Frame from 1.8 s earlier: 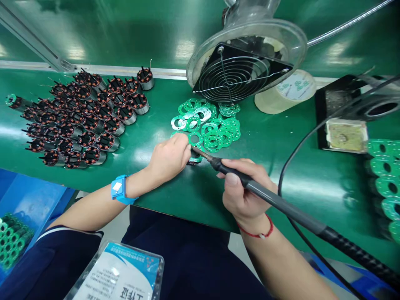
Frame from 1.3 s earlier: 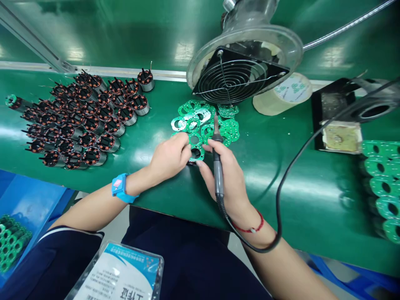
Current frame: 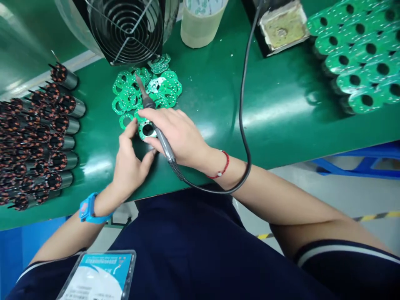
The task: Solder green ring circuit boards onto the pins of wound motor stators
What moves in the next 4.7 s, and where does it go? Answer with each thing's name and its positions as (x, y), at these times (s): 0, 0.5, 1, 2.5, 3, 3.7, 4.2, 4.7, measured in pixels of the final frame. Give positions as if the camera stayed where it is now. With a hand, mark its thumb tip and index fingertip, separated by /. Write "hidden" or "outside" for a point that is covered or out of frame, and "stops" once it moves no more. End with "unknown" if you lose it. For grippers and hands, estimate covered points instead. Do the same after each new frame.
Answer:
soldering iron: (160, 135) (179, 124) (217, 58) (148, 124) (157, 142) (200, 141) (199, 139) (198, 143)
wound motor stator: (148, 136) (138, 139) (53, 51) outside stops
green ring circuit board: (148, 130) (135, 134) (44, 45) outside stops
wound motor stator: (64, 77) (64, 77) hidden (118, 158) (124, 153) (131, 150) stops
green ring circuit board: (140, 117) (140, 117) (140, 117) hidden (140, 140) (144, 136) stops
left hand: (156, 151)/(139, 124) (153, 146)/(136, 117) (74, 59)/(55, 36) (122, 165)/(117, 151) (133, 159)/(126, 144) (139, 155)/(138, 136) stops
right hand: (145, 138)/(139, 114) (159, 123)/(150, 97) (189, 58)/(190, 42) (143, 123)/(137, 123) (149, 140)/(137, 137) (174, 143)/(170, 141) (174, 143)/(171, 140) (172, 145)/(168, 143)

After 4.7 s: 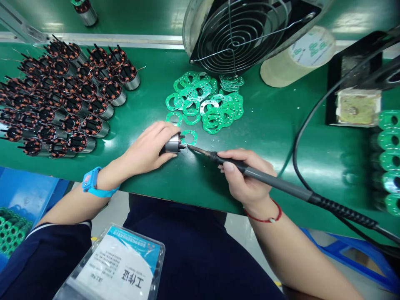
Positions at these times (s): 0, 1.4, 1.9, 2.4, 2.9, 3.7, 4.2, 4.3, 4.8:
soldering iron: (256, 174) (258, 185) (249, 182) (254, 187) (248, 187) (248, 187) (245, 172) (243, 168) (238, 153)
green ring circuit board: (189, 138) (189, 138) (189, 138) (189, 138) (189, 138) (189, 138) (189, 138) (189, 138) (201, 138)
left hand: (174, 153)/(181, 134) (175, 152)/(182, 133) (174, 153)/(182, 135) (175, 153)/(182, 136) (175, 153)/(181, 136) (174, 153)/(182, 136) (173, 154)/(180, 134) (174, 153)/(177, 128) (179, 157)/(184, 134)
right hand: (222, 162)/(217, 158) (227, 165)/(221, 162) (220, 165)/(215, 164) (222, 169)/(221, 161) (217, 170)/(213, 168) (219, 170)/(214, 167) (218, 158)/(228, 136) (218, 156)/(222, 133) (209, 140)/(220, 122)

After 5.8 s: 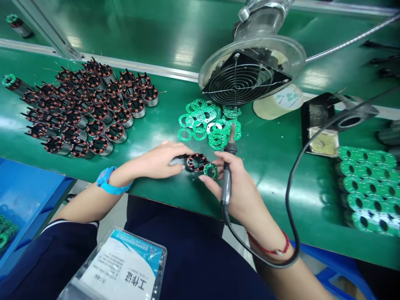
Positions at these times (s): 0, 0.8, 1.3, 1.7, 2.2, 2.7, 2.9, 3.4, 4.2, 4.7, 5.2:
soldering iron: (227, 175) (214, 169) (221, 167) (224, 172) (214, 152) (212, 167) (224, 167) (253, 168) (224, 163) (210, 161) (222, 156)
wound motor stator: (195, 163) (196, 159) (198, 163) (201, 161) (192, 148) (192, 153) (190, 152) (190, 153) (191, 152) (191, 152) (197, 148)
green ring circuit board: (211, 171) (199, 156) (200, 161) (203, 157) (200, 146) (196, 150) (195, 148) (194, 150) (195, 150) (195, 149) (203, 145)
left hand: (180, 164)/(194, 158) (199, 164)/(203, 150) (197, 166)/(203, 160) (202, 163)/(211, 151) (185, 147)/(187, 151) (190, 147)/(189, 148) (185, 145)/(184, 148) (183, 144)/(181, 147) (184, 143)/(181, 146) (185, 143)/(181, 145) (186, 150)/(185, 154)
right hand: (201, 175)/(212, 155) (202, 165)/(202, 147) (209, 164)/(216, 148) (207, 165)/(212, 150) (194, 155)/(199, 137) (197, 160)/(192, 147) (205, 159)/(206, 142) (228, 161)/(221, 153) unknown

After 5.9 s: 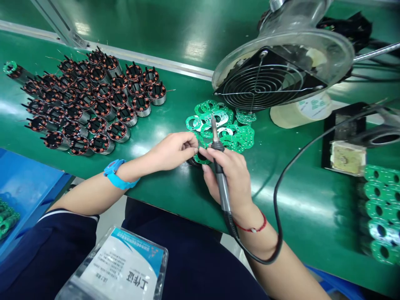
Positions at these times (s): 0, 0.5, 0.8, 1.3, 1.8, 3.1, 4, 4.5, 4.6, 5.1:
soldering iron: (221, 175) (268, 190) (242, 178) (216, 167) (225, 166) hidden (233, 170) (234, 168) (236, 168) (228, 169)
left hand: (194, 150)/(195, 153) (188, 149)/(189, 151) (188, 149)/(189, 150) (190, 149)/(191, 148) (198, 152)/(198, 154) (194, 143)/(192, 147) (193, 143)/(191, 147) (199, 161)/(209, 141) stops
right hand: (204, 164)/(202, 149) (237, 176)/(232, 162) unknown

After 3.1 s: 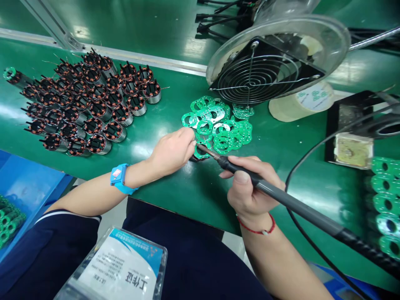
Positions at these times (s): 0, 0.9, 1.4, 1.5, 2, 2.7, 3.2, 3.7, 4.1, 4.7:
soldering iron: hidden (228, 166) (230, 164) (232, 164) (224, 166) (219, 161) (282, 178) (307, 147) (337, 156) (222, 160)
wound motor stator: (198, 155) (199, 156) (198, 152) (199, 152) (200, 154) (212, 155) (215, 152) (189, 28) (191, 27) (141, 34)
green ring circuit board: (201, 151) (203, 151) (202, 148) (202, 147) (204, 149) (217, 149) (218, 147) (194, 11) (195, 13) (139, 22)
wound motor stator: (152, 92) (152, 92) (152, 92) (152, 92) (152, 92) (152, 92) (152, 92) (155, 102) (158, 111) (162, 124)
left hand: (190, 140)/(189, 145) (189, 140)/(187, 144) (196, 158)/(205, 138) (197, 158)/(205, 138) (197, 158)/(204, 138) (195, 159)/(204, 139) (200, 162)/(213, 137) (187, 60)/(183, 35) (188, 45)/(181, 35) (162, 129)/(162, 124)

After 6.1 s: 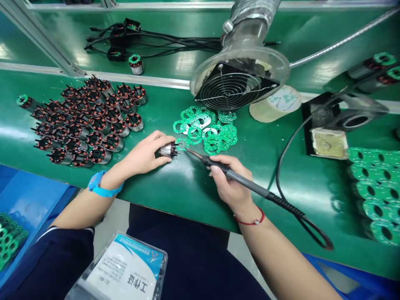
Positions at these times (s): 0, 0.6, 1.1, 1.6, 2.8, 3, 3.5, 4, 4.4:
soldering iron: (238, 178) (234, 173) (225, 183) (227, 180) (215, 173) (200, 175) (218, 177) (202, 164) (209, 174)
wound motor stator: (168, 150) (169, 148) (169, 149) (169, 150) (182, 165) (181, 166) (182, 166) (186, 158) (186, 162)
green ring circuit board: (182, 144) (182, 144) (182, 144) (182, 144) (190, 171) (186, 172) (199, 172) (192, 156) (191, 159)
left hand: (169, 157)/(177, 140) (170, 156)/(176, 140) (169, 156)/(176, 141) (170, 156)/(176, 141) (181, 174)/(189, 160) (175, 165)/(188, 159) (177, 177)/(187, 161) (185, 165)/(189, 152) (195, 169)/(196, 155)
right hand: (212, 166)/(210, 160) (208, 164)/(206, 159) (202, 168)/(202, 165) (207, 168)/(207, 155) (189, 172)/(202, 151) (183, 175)/(192, 155) (195, 179)/(204, 157) (189, 162)/(189, 145) (197, 170)/(196, 152)

